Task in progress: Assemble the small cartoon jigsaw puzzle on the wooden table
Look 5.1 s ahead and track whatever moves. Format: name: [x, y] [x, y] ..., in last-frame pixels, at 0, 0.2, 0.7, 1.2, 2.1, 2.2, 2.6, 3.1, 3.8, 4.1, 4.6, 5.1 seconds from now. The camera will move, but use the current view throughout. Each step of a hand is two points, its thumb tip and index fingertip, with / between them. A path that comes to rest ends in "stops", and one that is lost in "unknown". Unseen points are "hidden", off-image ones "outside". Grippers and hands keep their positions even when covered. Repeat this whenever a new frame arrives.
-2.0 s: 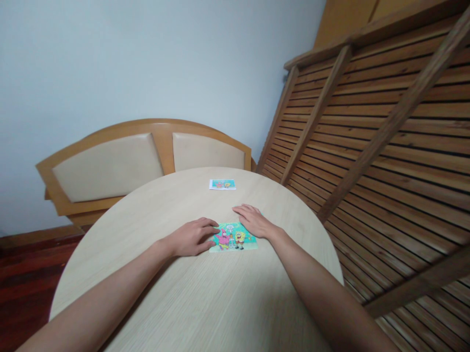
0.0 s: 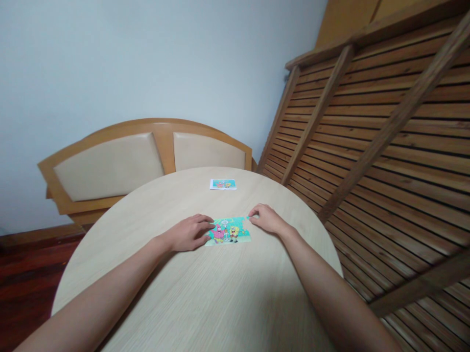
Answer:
small turquoise puzzle piece: hidden hidden hidden hidden hidden hidden hidden [261, 212] [254, 216] stops
right hand: [251, 219]/[249, 217] [251, 221]/[250, 219] [252, 222]/[250, 220] [250, 223]/[245, 220] [244, 221]/[244, 222] [244, 221]/[244, 222] [245, 223]/[244, 223] [264, 214]/[263, 212] [252, 216]/[252, 215] [253, 218]/[250, 218] [257, 223]/[258, 221] [256, 222]/[255, 220]

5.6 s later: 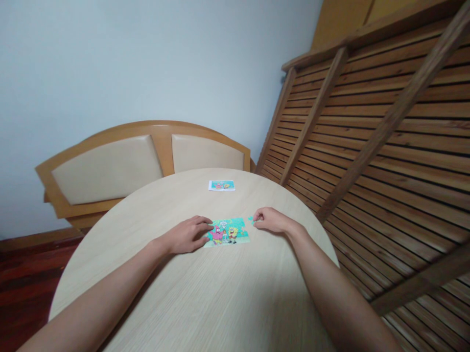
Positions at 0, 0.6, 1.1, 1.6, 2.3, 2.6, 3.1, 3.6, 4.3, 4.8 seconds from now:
right hand: [257, 226]/[254, 224] [245, 226]/[246, 228] [244, 226]/[244, 228] [245, 229]/[244, 228] [245, 229]/[246, 229] [244, 229]/[244, 230] [262, 228]/[261, 223] [262, 231]/[261, 227] [262, 231]/[262, 226] [236, 228]/[234, 224]

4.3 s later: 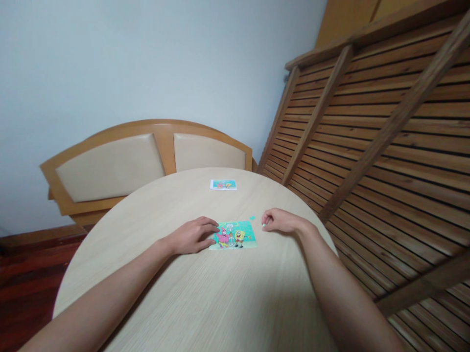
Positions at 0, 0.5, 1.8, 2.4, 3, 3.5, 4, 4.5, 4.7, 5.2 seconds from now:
left hand: [214, 241]/[220, 234] [216, 234]/[220, 231] [210, 226]/[210, 228] [212, 228]/[212, 229] [212, 231]/[215, 233] [213, 232]/[217, 230] [215, 240]/[219, 228] stops
right hand: [264, 231]/[264, 226] [238, 227]/[236, 223] [222, 241]/[220, 234] [224, 244]/[219, 235] [223, 245]/[219, 236] [255, 216]/[252, 215] [255, 220]/[252, 218] [257, 222]/[257, 222] [258, 221]/[254, 219] [259, 220]/[252, 217]

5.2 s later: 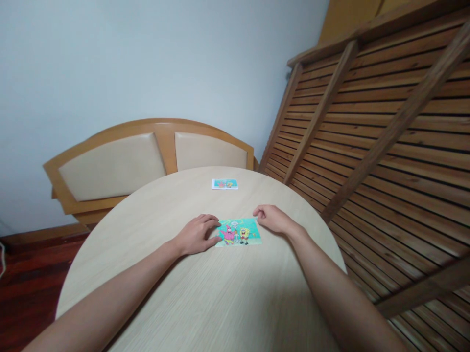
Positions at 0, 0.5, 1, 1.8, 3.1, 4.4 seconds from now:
left hand: [220, 238]/[222, 227] [220, 236]/[221, 227] [220, 229]/[220, 225] [217, 227]/[217, 228] [215, 230]/[216, 231] [214, 228]/[215, 219]
right hand: [261, 219]/[254, 217] [260, 221]/[258, 220] [250, 215]/[247, 214] [225, 236]/[221, 226] [224, 246]/[218, 232] [225, 247]/[219, 234]

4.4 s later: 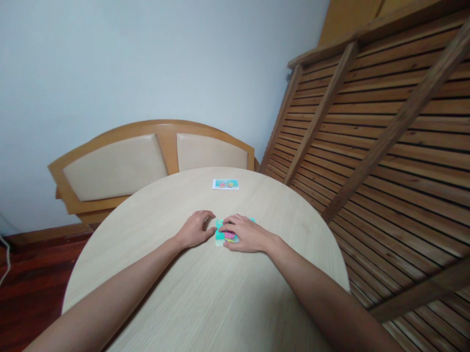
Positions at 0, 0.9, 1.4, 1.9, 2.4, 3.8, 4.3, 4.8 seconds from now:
cartoon jigsaw puzzle: [233, 234] [232, 234] [235, 233] [246, 212] [260, 198] [258, 192] [255, 189] [246, 207]
left hand: [215, 228]/[215, 218] [215, 232]/[217, 219] [217, 231]/[217, 219] [218, 229]/[217, 218] [218, 230]/[217, 218] [224, 231]/[222, 216] [221, 229]/[220, 215] [223, 233]/[219, 209]
right hand: [226, 246]/[219, 234] [225, 245]/[219, 237] [233, 243]/[228, 240] [245, 223]/[241, 221] [243, 212]/[253, 199] [235, 231]/[241, 213] [241, 205]/[251, 193] [232, 229]/[239, 217]

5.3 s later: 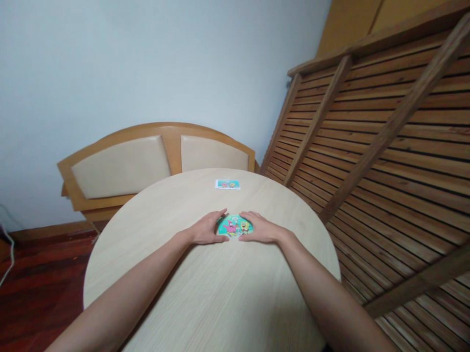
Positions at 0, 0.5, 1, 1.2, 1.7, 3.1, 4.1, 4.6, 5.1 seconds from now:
left hand: [227, 241]/[227, 210] [227, 241]/[231, 215] [229, 245]/[233, 219] [228, 247]/[233, 217] [229, 246]/[232, 213] [223, 241]/[228, 220] [230, 237]/[232, 230] [228, 238]/[234, 224] [227, 235]/[232, 222]
right hand: [239, 240]/[238, 214] [238, 244]/[239, 215] [239, 247]/[236, 218] [237, 236]/[234, 217] [234, 223]/[230, 215] [233, 246]/[232, 215] [234, 220]/[234, 208] [237, 214]/[237, 205] [228, 241]/[227, 216]

